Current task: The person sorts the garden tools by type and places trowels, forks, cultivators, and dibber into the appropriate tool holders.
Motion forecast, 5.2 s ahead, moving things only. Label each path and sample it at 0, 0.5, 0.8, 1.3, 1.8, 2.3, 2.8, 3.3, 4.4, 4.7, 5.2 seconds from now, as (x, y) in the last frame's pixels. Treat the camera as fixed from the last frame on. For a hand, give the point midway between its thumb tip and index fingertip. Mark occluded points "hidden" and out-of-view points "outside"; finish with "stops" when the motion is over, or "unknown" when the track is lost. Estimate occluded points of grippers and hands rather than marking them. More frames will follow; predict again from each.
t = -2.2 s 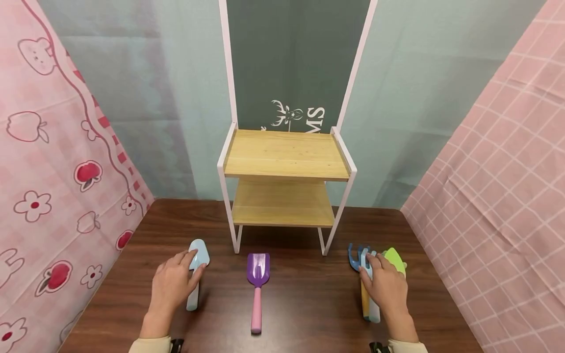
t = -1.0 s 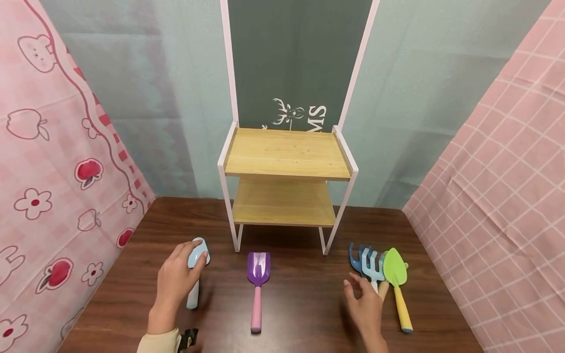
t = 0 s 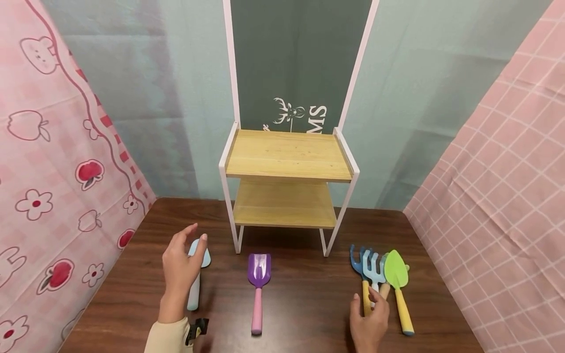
light blue garden fork: (375, 283) (375, 283) (375, 283) (375, 283) (375, 283) (374, 286) (375, 283) (378, 281) (376, 279) (372, 275) (375, 269)
left hand: (202, 233) (207, 216) (208, 208) (214, 196) (222, 182) (225, 173) (233, 171) stops
right hand: (373, 297) (386, 300) (388, 303) (391, 309) (389, 310) (386, 312) (385, 312) (392, 307) (393, 305) (390, 301) (394, 298)

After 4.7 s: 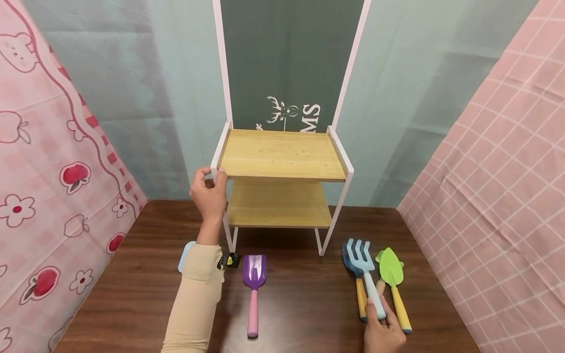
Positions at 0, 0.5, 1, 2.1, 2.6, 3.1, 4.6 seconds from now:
light blue garden fork: (367, 277) (370, 270) (374, 262) (382, 241) (382, 229) (386, 212) (343, 184)
right hand: (385, 302) (390, 300) (395, 293) (404, 275) (406, 263) (410, 246) (366, 214)

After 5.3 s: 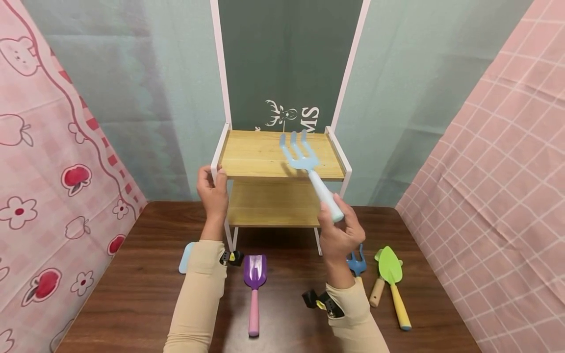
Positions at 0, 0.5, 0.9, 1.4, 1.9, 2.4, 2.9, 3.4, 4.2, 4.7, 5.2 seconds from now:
light blue garden fork: (313, 175) (298, 169) (289, 162) (275, 155) (264, 150) (257, 146) (256, 145) (251, 145) (242, 152) stops
right hand: (337, 202) (322, 190) (310, 179) (290, 167) (276, 159) (266, 152) (262, 148) (257, 151) (241, 170) stops

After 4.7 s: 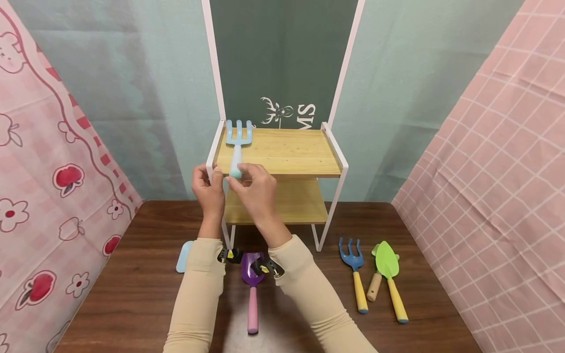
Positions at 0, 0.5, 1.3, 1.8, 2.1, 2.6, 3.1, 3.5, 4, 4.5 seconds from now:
right hand: (236, 172) (235, 173) (244, 194) (253, 215) (266, 220) (281, 231) (297, 241) (303, 248) (314, 255) (322, 267)

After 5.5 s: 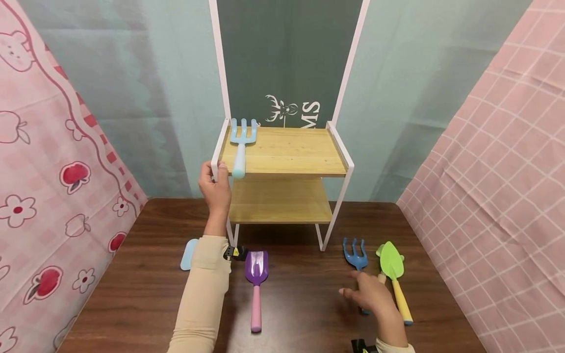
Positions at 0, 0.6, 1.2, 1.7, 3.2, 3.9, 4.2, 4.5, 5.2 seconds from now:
right hand: (351, 287) (363, 286) (381, 294) (390, 300) (409, 307) (410, 309) (420, 306) (422, 301) (415, 295)

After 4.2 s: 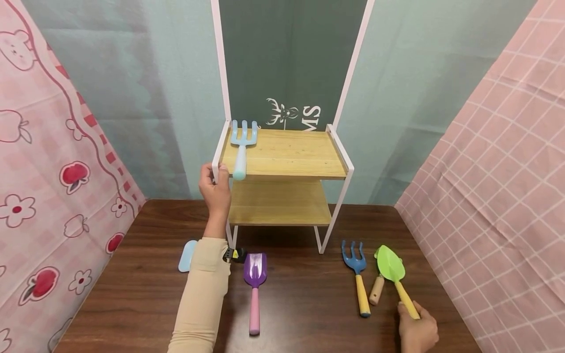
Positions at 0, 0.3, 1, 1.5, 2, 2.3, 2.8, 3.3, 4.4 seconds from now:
green trowel with yellow handle: (398, 283) (399, 282) (389, 281) (387, 283) (389, 270) (390, 259) (391, 247) (384, 236) (387, 212)
right hand: (418, 308) (420, 303) (414, 297) (411, 298) (413, 290) (416, 284) (419, 274) (410, 266) (418, 245)

